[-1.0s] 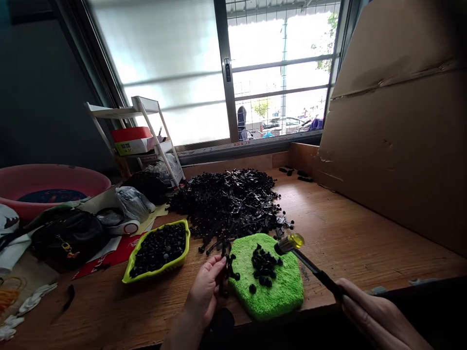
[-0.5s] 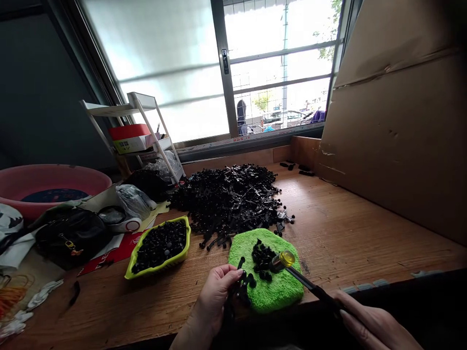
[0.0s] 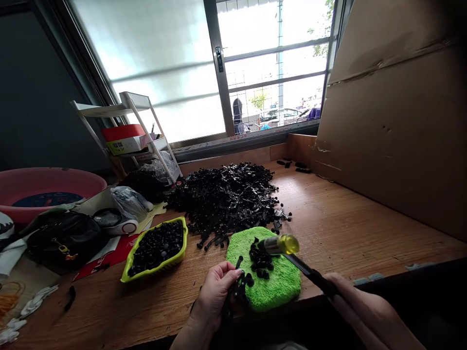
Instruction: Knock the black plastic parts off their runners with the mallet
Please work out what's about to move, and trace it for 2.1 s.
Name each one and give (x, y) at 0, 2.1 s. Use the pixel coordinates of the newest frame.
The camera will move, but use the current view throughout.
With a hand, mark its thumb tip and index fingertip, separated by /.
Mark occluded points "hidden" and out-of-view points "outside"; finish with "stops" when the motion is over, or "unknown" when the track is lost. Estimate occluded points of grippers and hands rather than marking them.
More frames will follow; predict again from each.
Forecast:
yellow-tipped mallet with black handle: (302, 267) (313, 270)
black plastic runner with round parts: (239, 283) (256, 284)
left hand: (244, 269)/(237, 277) (257, 269)/(257, 282)
right hand: (337, 299)/(314, 300) (350, 302)/(337, 315)

